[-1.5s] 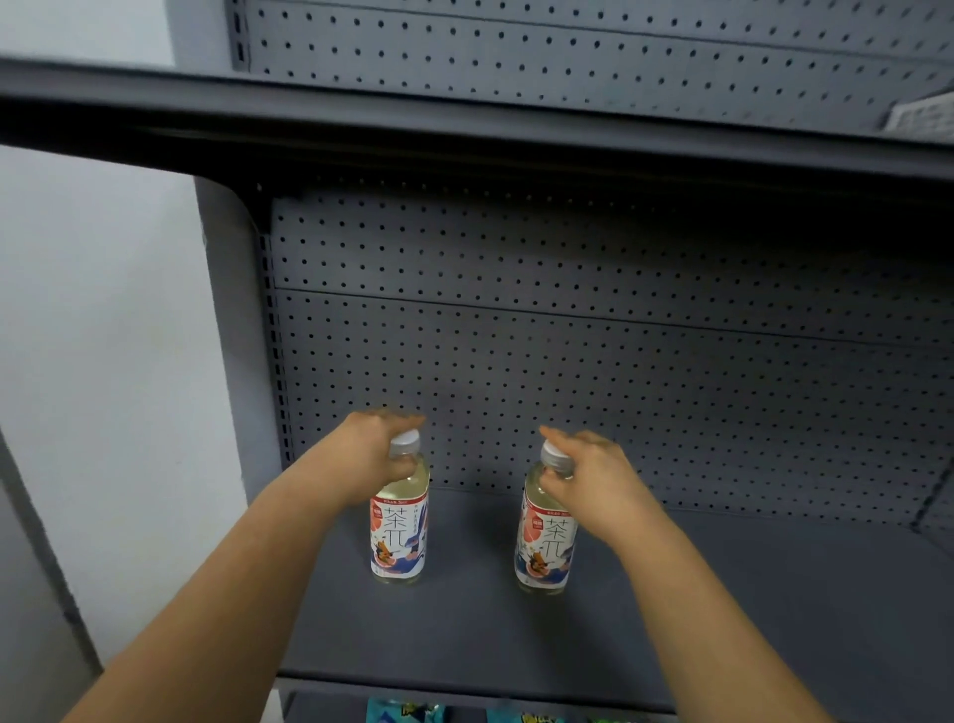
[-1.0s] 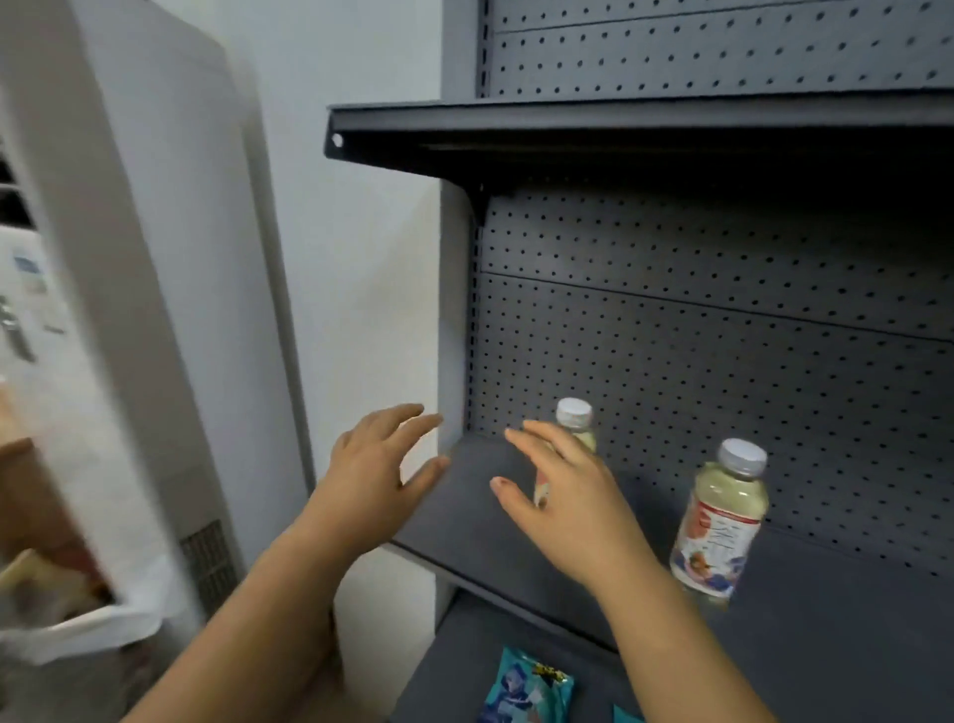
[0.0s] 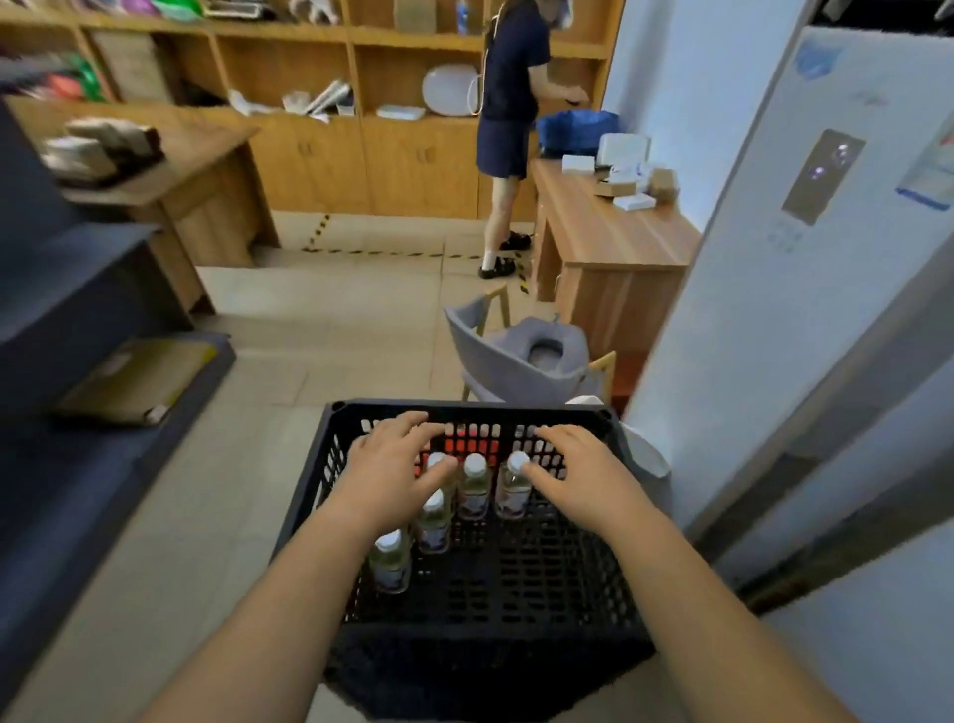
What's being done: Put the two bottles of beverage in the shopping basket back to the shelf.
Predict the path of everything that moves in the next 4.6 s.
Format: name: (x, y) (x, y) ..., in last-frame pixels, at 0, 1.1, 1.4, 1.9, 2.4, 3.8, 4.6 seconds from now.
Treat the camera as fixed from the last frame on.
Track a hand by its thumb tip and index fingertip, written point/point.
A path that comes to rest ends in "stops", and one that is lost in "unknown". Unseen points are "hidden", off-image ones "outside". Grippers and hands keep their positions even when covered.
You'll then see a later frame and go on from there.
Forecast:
tea bottle with white cap: (474, 489) (483, 473) (481, 480) (495, 436) (676, 633) hidden hidden
tea bottle with white cap: (513, 487) (505, 476) (515, 482) (559, 457) outside hidden hidden
left hand: (453, 454)/(444, 420) (481, 469)/(484, 457) (475, 486)/(480, 468) (510, 410)/(529, 387) (775, 575)/(827, 538) unknown
right hand: (522, 459)/(535, 423) (509, 467)/(506, 454) (517, 469)/(516, 452) (567, 435)/(563, 405) outside unknown

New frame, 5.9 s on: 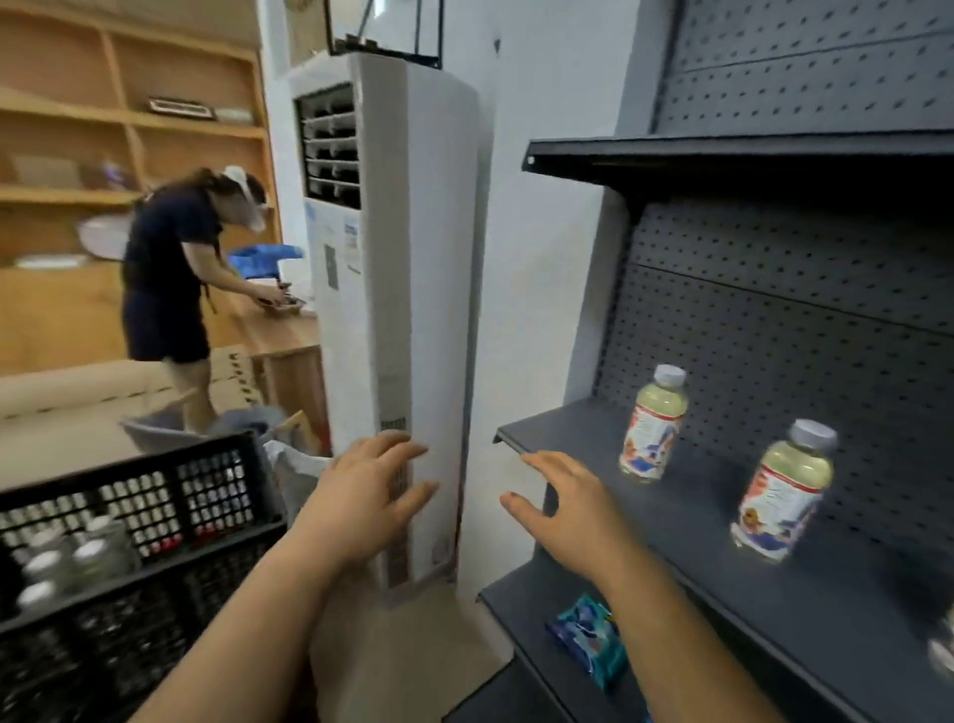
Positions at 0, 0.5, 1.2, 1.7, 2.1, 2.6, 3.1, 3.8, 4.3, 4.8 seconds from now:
tea bottle with white cap: (49, 572) (49, 572) (49, 572) (49, 572) (56, 566) (60, 571) (39, 547) (31, 470) (118, 455) (278, 589)
tea bottle with white cap: (98, 562) (98, 562) (98, 562) (98, 562) (87, 556) (89, 567) (89, 540) (107, 460) (187, 462) (363, 677)
left hand: (436, 478)/(428, 448) (176, 465)/(173, 441) (65, 485)/(55, 476) (38, 518)/(39, 511) (57, 552)/(61, 545) (51, 562)/(63, 550) (34, 534)/(49, 520) (38, 432)/(52, 411) (144, 412)/(167, 390) (306, 546)/(354, 508)
right hand: (503, 490)/(521, 450) (212, 458)/(242, 418) (100, 457)/(119, 431) (61, 505)/(84, 486) (70, 537)/(85, 529) (81, 555)/(81, 548) (83, 520)/(88, 511) (105, 433)/(103, 414) (194, 425)/(208, 401) (367, 620)/(401, 565)

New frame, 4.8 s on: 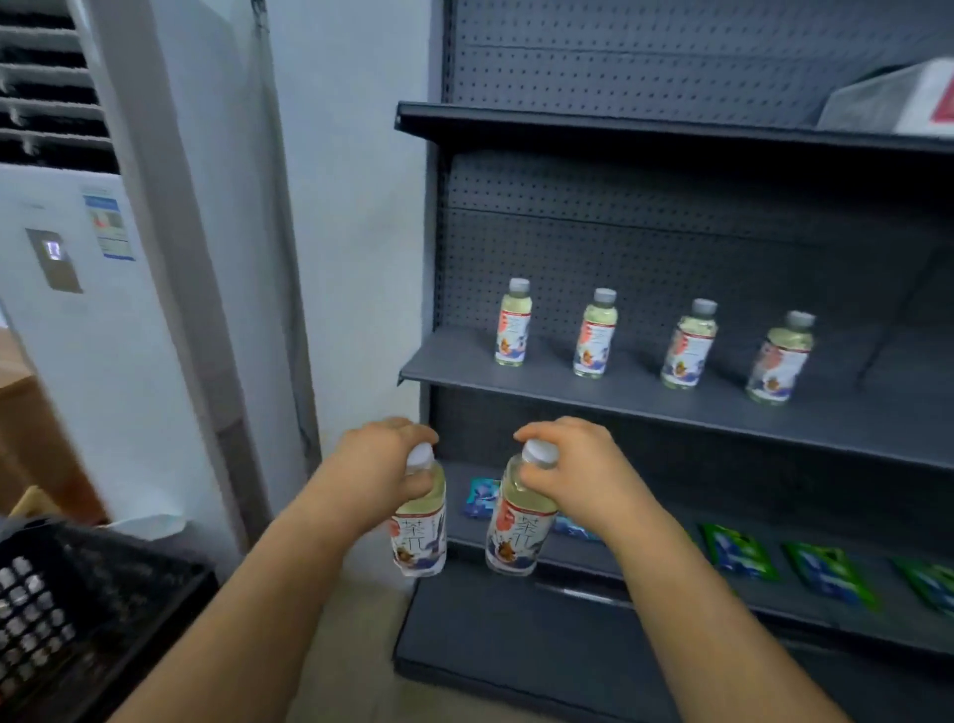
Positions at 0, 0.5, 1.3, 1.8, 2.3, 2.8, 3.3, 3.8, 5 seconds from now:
tea bottle with white cap: (419, 517) (789, 518) outside (945, 378) (916, 372) (915, 372) (936, 369) outside hidden
tea bottle with white cap: (522, 514) (889, 556) outside outside outside outside outside outside hidden
left hand: (432, 470)/(436, 434) (803, 476)/(800, 442) outside (953, 348)/(939, 331) (924, 343)/(904, 328) (921, 340)/(909, 320) (942, 343)/(923, 315) outside/(921, 353) (365, 616)/(286, 612)
right hand: (524, 471)/(512, 436) (919, 506)/(893, 469) outside outside outside outside outside outside (417, 537)/(365, 488)

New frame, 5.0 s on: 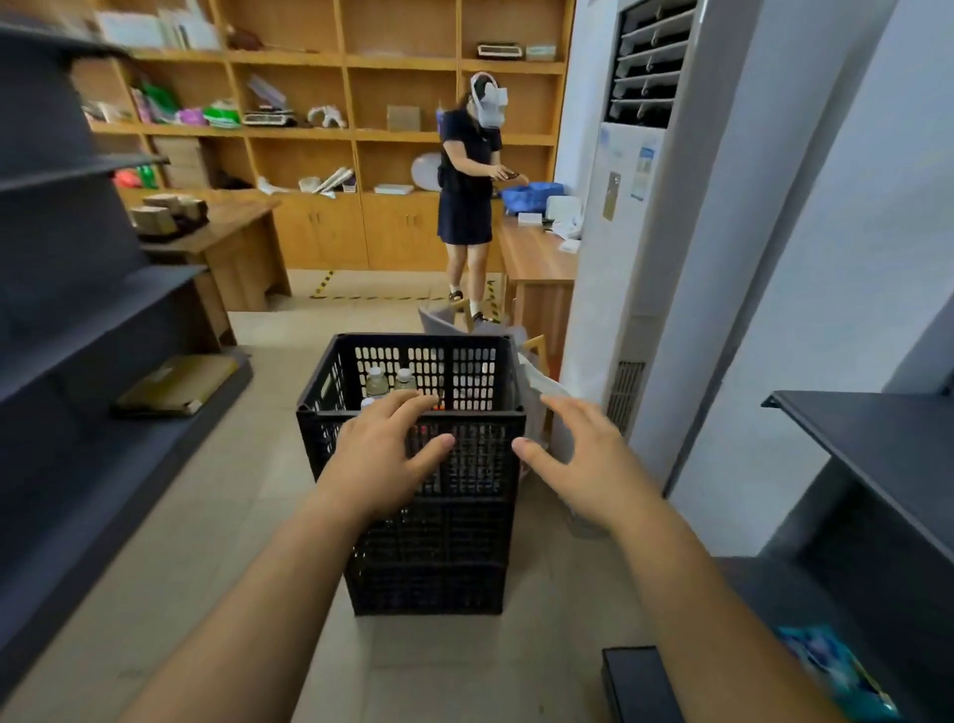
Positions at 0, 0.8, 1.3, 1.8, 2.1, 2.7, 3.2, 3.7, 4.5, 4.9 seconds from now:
tea bottle with white cap: (377, 383) (377, 383) (377, 383) (382, 380) (382, 384) (373, 347) (384, 307) (448, 310) outside hidden
tea bottle with white cap: (404, 382) (404, 382) (404, 382) (400, 380) (398, 383) (406, 346) (420, 305) (494, 338) outside hidden
left hand: (450, 433)/(437, 394) (371, 319)/(366, 307) (381, 351)/(378, 343) (384, 373)/(385, 364) (379, 374)/(384, 368) (372, 328)/(379, 321) (391, 285)/(401, 279) (463, 285)/(484, 277) outside unknown
right hand: (518, 435)/(541, 386) (391, 320)/(410, 307) (393, 350)/(407, 344) (396, 378)/(398, 367) (398, 377)/(398, 371) (407, 330)/(405, 326) (424, 286)/(428, 278) (498, 308)/(517, 293) unknown

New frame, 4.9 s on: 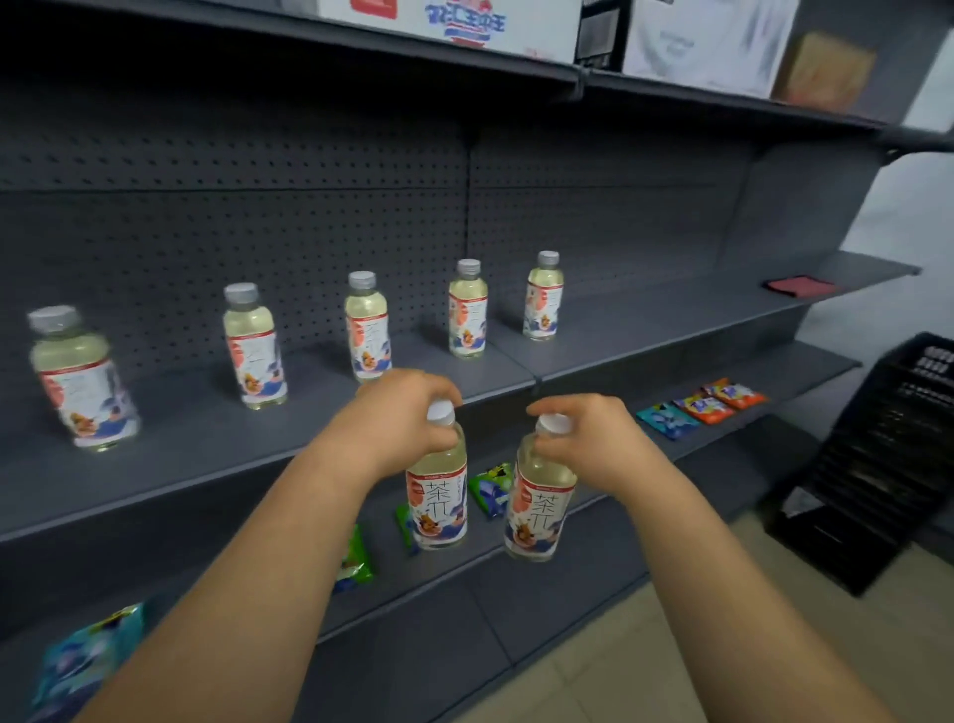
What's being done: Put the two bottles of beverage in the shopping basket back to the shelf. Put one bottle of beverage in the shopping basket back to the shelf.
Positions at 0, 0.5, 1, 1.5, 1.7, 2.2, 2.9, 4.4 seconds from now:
tea bottle with white cap: (437, 482) (617, 388) (697, 332) (648, 278) (635, 283) (629, 277) (626, 276) (699, 263)
tea bottle with white cap: (540, 492) (680, 397) (752, 334) (692, 277) (676, 274) (676, 268) (678, 267) (745, 261)
left hand: (453, 434)/(462, 400) (630, 351)/(634, 330) (701, 302)/(700, 285) (646, 257)/(640, 243) (631, 261)/(621, 249) (617, 260)/(604, 246) (613, 259)/(603, 245) (705, 317)/(645, 314)
right hand: (537, 441)/(525, 408) (684, 355)/(676, 333) (747, 300)/(735, 284) (687, 255)/(676, 241) (666, 254)/(654, 243) (657, 255)/(643, 244) (660, 254)/(648, 243) (682, 308)/(641, 288)

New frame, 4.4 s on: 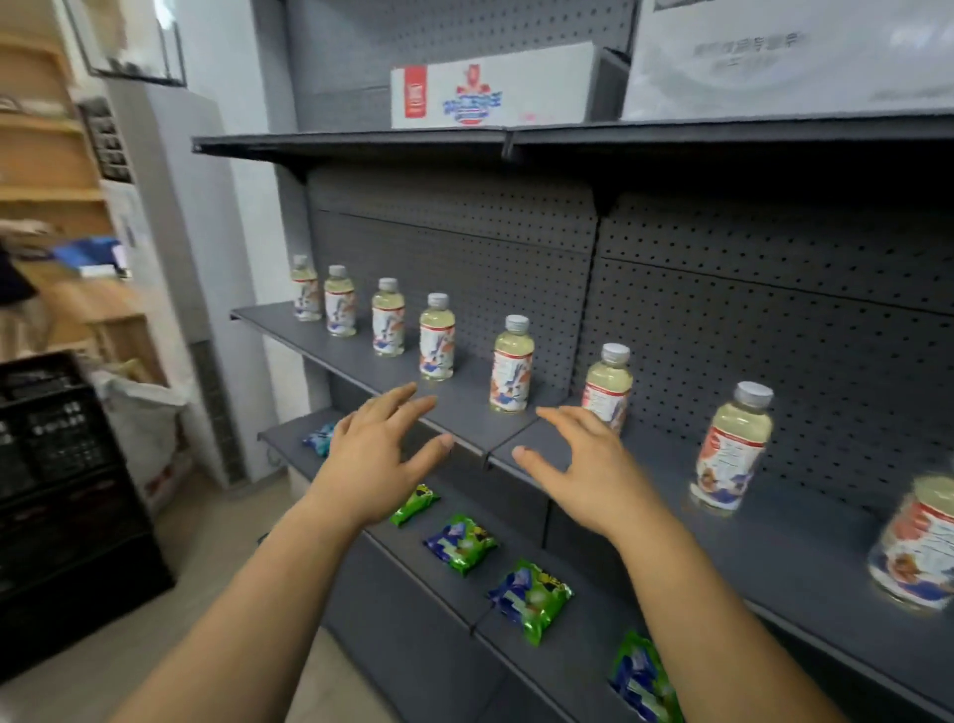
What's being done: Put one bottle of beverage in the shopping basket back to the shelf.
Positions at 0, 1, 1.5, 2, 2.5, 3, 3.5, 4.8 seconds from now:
tea bottle with white cap: hidden hidden hidden outside outside outside outside (59, 341)
left hand: (447, 437)/(438, 399) outside outside outside outside outside outside (29, 299)/(41, 294)
right hand: (517, 442)/(535, 399) (24, 377)/(47, 356) outside outside outside outside outside (54, 304)/(88, 291)

